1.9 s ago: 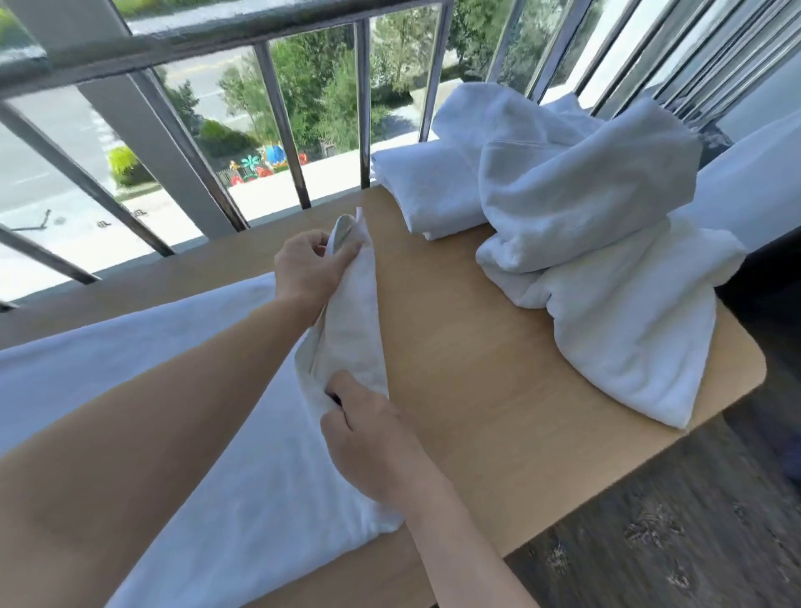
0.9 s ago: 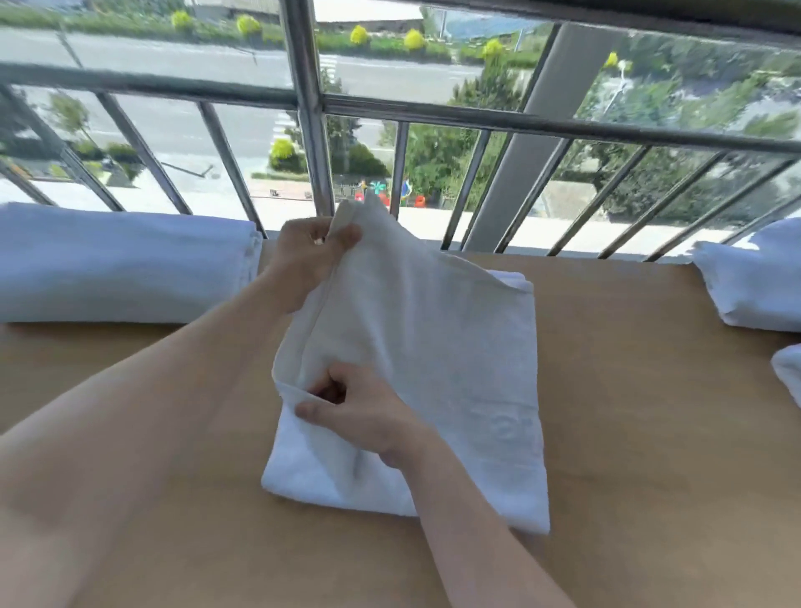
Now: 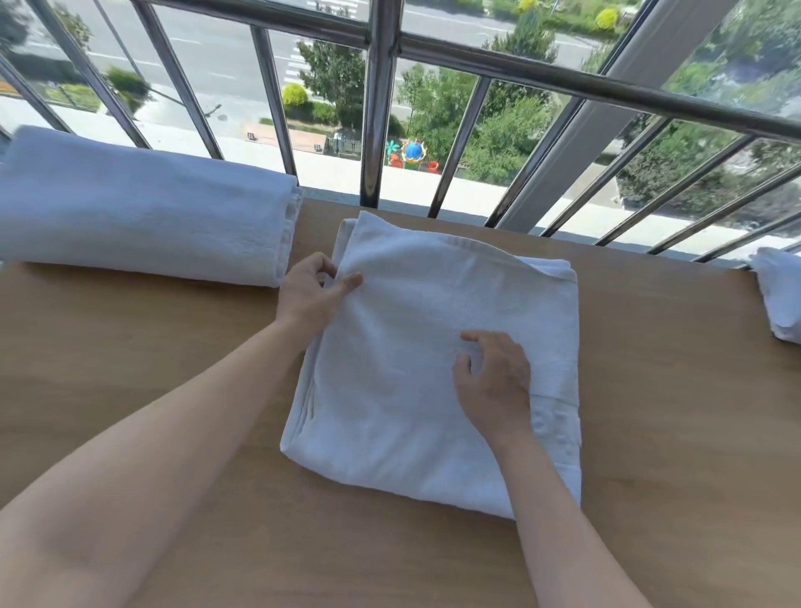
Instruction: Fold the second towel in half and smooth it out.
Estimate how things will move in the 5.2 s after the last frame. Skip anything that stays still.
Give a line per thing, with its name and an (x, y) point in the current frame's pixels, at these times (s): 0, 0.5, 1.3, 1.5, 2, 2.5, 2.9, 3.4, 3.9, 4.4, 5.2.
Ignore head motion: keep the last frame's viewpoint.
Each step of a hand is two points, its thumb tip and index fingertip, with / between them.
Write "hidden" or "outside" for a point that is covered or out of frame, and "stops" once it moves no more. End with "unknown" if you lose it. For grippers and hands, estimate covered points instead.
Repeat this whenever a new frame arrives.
white embossed towel: (436, 364) (439, 364) (464, 368) (471, 365) (485, 352) (492, 345) (504, 348) (504, 354) (499, 351) (511, 356) (493, 351)
left hand: (359, 276)/(336, 285) (361, 329)/(330, 336) (452, 399)/(419, 352) (453, 384)/(434, 334) (498, 380)/(473, 330) (505, 370)/(485, 320) (540, 404)/(510, 349) (530, 401)/(513, 351) (529, 402)/(512, 354) (508, 397)/(495, 351) (476, 376)/(461, 332)
right hand: (462, 355)/(462, 337) (482, 366)/(488, 329) (489, 408)/(519, 378) (511, 407)/(525, 404) (579, 421)/(581, 400) (617, 434)/(623, 433) (640, 429)/(631, 455) (617, 430)/(620, 429) (621, 483)/(626, 459) (655, 453)/(650, 430) (531, 316)/(543, 278)

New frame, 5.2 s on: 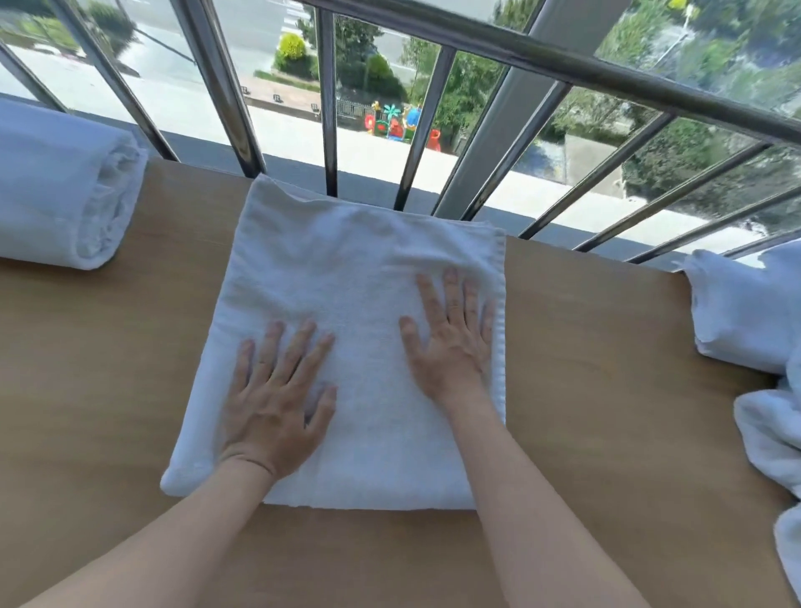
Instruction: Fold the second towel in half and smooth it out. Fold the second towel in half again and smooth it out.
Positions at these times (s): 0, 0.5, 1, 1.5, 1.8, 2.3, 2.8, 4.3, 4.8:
white embossed towel: (357, 357) (354, 354) (361, 346) (361, 350) (361, 348) (353, 358) (349, 369) (370, 343) (376, 306)
left hand: (328, 386)/(322, 333) (325, 386)/(323, 330) (324, 381)/(333, 330) (322, 238)/(310, 195) (322, 258)/(309, 208) (286, 425)/(290, 365) (245, 500)/(252, 428) (233, 293)/(228, 339) (274, 245)/(234, 303)
right hand: (409, 317)/(429, 274) (441, 260)/(461, 231) (339, 394)/(369, 348) (339, 394)/(371, 347) (340, 393)/(372, 347) (351, 407)/(377, 360) (329, 507)/(374, 446) (386, 286)/(428, 282) (392, 229)/(422, 250)

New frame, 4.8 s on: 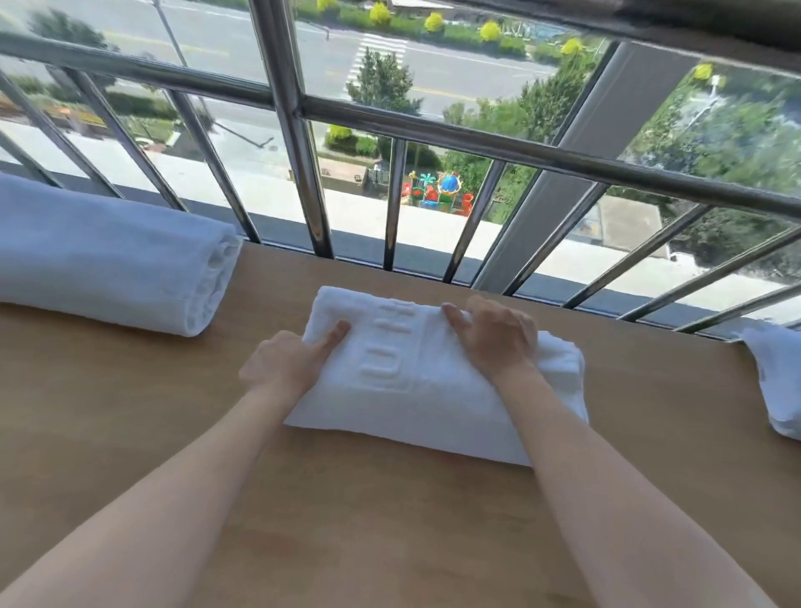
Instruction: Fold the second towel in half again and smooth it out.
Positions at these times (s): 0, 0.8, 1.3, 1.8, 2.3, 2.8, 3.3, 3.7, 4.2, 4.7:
white embossed towel: (432, 374) (444, 366) (446, 370) (439, 370) (437, 376) (384, 371) outside outside outside outside
left hand: (346, 319)/(305, 367) (416, 330)/(407, 291) (415, 328)/(403, 290) (409, 326)/(393, 287) (347, 315)/(300, 348) (300, 278)/(275, 320) outside outside outside (18, 188)/(55, 158)
right hand: (448, 303)/(474, 322) (481, 355)/(494, 325) (493, 305)/(509, 324) (439, 347)/(438, 312) (511, 342)/(553, 328) (494, 322)/(523, 321) (163, 173)/(242, 178) (128, 181)/(190, 194) (151, 181)/(194, 191) (37, 196)/(78, 169)

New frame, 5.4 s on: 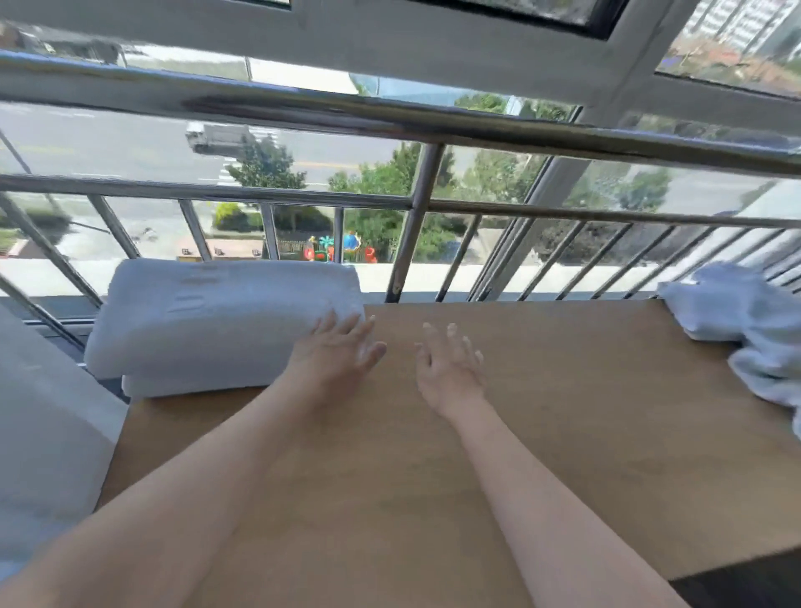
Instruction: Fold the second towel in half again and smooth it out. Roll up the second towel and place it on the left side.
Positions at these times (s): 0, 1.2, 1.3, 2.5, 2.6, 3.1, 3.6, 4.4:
white embossed towel: (772, 366) (772, 366) (772, 366) (745, 388) (742, 390) (747, 391) (784, 390) (710, 426)
left hand: (381, 343)/(371, 314) outside/(788, 375) outside outside outside/(798, 346) outside outside outside
right hand: (423, 346)/(428, 325) outside outside outside outside outside outside outside

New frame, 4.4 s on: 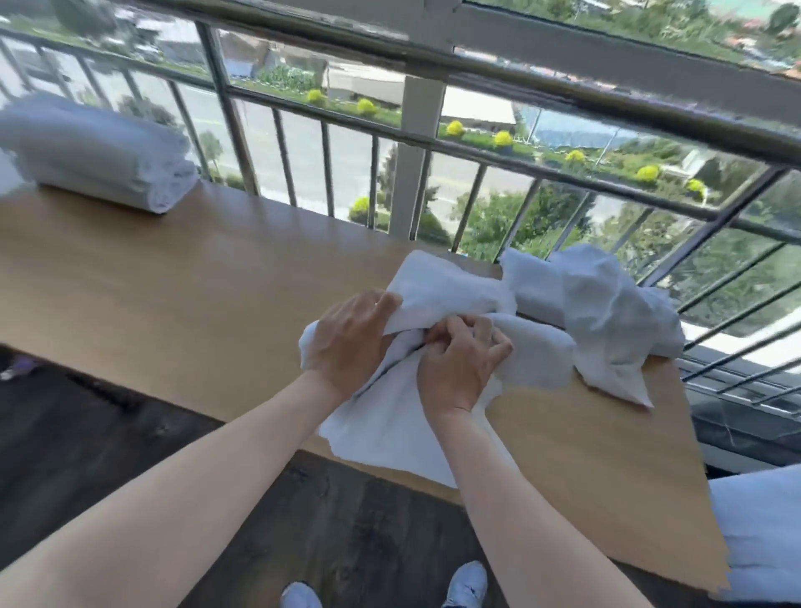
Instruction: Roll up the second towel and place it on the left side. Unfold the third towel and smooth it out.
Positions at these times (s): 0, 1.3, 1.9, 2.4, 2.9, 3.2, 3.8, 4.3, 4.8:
white embossed towel: (419, 357) (250, 282) (221, 273) (239, 277) (243, 288) (250, 291) (257, 290) (255, 293) (249, 290)
left hand: (388, 328)/(390, 308) (217, 249)/(215, 256) (146, 260)/(146, 261) (190, 256)/(191, 259) (183, 232)/(185, 245) (191, 234)/(186, 234) (176, 241)/(187, 246) (164, 235)/(167, 237) (175, 231)/(162, 237)
right hand: (452, 346)/(433, 337) (239, 260)/(253, 261) (185, 270)/(226, 258) (231, 289)/(262, 269) (217, 273)/(251, 261) (222, 273)/(258, 256) (244, 267)/(275, 256) (237, 271)/(266, 257) (232, 270)/(259, 259)

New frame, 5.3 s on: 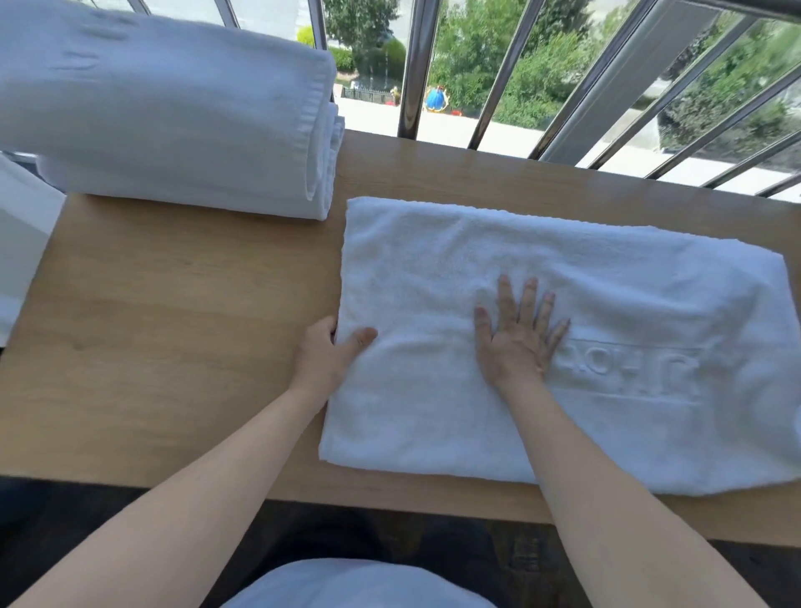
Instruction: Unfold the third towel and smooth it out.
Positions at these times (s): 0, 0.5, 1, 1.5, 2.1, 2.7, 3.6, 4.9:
white embossed towel: (563, 349) (569, 359) (562, 365) (533, 354) (588, 355) (628, 359) (602, 361) (602, 359)
left hand: (378, 325)/(362, 330) (376, 372)/(357, 362) (445, 424)/(428, 380) (653, 412)/(654, 361) (753, 370)/(739, 315) (730, 361)/(705, 317) (713, 371)/(683, 329) (731, 386)/(722, 343)
right hand: (485, 309)/(509, 278) (466, 372)/(485, 332) (557, 446)/(566, 401) (700, 413)/(717, 381) (798, 370)/(782, 374) outside outside outside

